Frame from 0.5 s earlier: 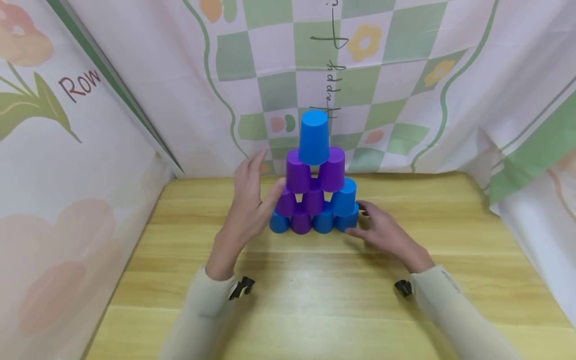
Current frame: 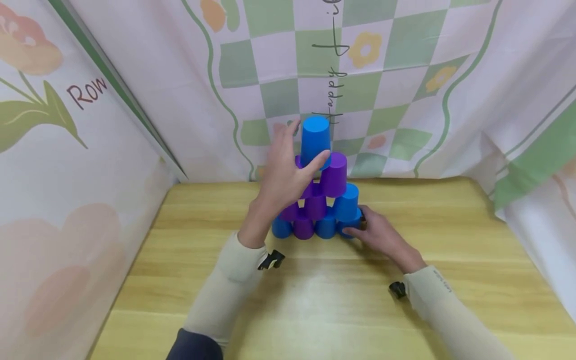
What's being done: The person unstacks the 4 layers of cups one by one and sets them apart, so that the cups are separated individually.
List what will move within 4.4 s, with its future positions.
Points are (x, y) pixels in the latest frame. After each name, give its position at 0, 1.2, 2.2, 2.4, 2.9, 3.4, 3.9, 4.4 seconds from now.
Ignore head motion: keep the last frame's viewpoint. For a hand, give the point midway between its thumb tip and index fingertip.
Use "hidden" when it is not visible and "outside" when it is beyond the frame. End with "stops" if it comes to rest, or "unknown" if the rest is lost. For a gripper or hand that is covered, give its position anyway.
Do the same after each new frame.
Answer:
blue plastic cup: (315, 140) (311, 138) (230, 197) (224, 206) (208, 218) (197, 222) stops
left hand: (324, 135) (329, 134) (244, 189) (238, 200) (221, 213) (209, 217) (201, 216) (204, 218)

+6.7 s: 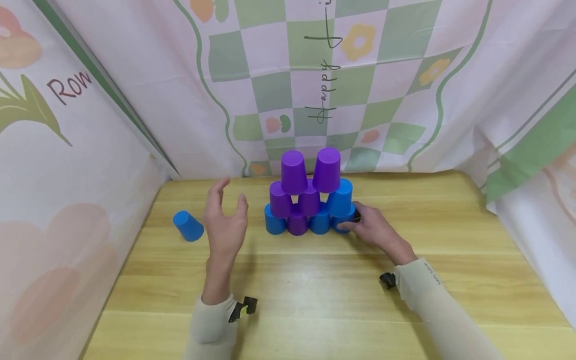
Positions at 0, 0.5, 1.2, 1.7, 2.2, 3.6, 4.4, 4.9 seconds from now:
purple plastic cup: (294, 173) (294, 173) (293, 171) (293, 171) (292, 170) (265, 182) (248, 193) (229, 196)
left hand: (249, 186) (293, 171) (307, 163) (307, 163) (307, 164) (278, 175) (258, 186) (240, 189)

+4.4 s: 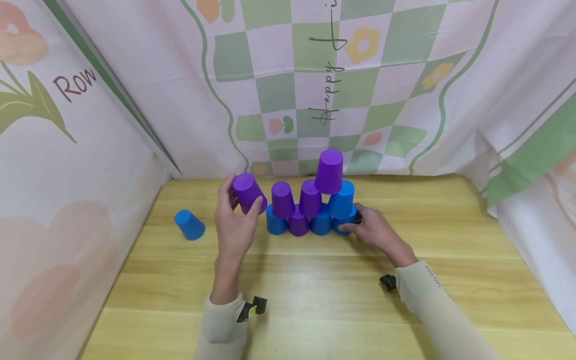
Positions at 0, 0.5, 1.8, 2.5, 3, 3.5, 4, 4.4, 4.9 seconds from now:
purple plastic cup: (249, 193) (231, 195) (212, 205) (209, 209) (211, 211) stops
left hand: (260, 185) (242, 188) (224, 201) (221, 204) (222, 206) stops

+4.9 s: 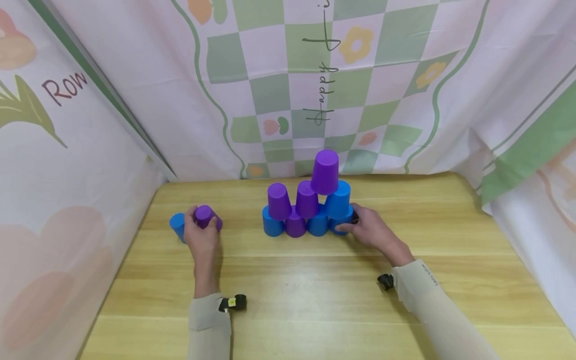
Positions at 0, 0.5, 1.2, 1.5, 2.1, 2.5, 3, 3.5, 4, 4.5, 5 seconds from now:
left hand: (217, 212) (216, 212) (214, 208) (213, 205) (224, 195) (235, 192) (254, 187) (272, 179) (306, 170) (332, 163) (344, 162)

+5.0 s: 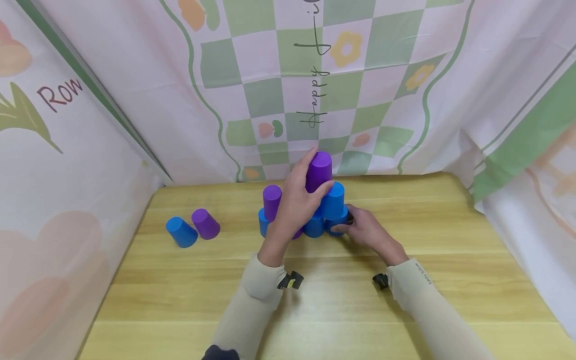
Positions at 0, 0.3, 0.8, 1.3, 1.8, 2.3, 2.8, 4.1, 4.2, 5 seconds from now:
purple plastic cup: (320, 172) (319, 172) (318, 171) (314, 174) (306, 175) (297, 178) (277, 191) (243, 194) (241, 196) (230, 205)
left hand: (336, 164) (336, 165) (334, 165) (330, 166) (322, 168) (312, 172) (290, 183) (253, 188) (252, 188) (242, 198)

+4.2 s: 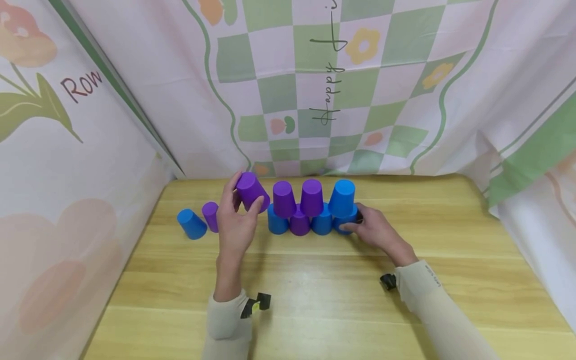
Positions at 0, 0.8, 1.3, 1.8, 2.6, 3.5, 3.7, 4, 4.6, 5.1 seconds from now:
purple plastic cup: (252, 191) (240, 200) (241, 206) (241, 208) (240, 212) stops
left hand: (264, 184) (253, 193) (251, 198) (252, 201) (251, 205) (249, 207) (249, 207) (248, 206) (246, 202) (242, 197)

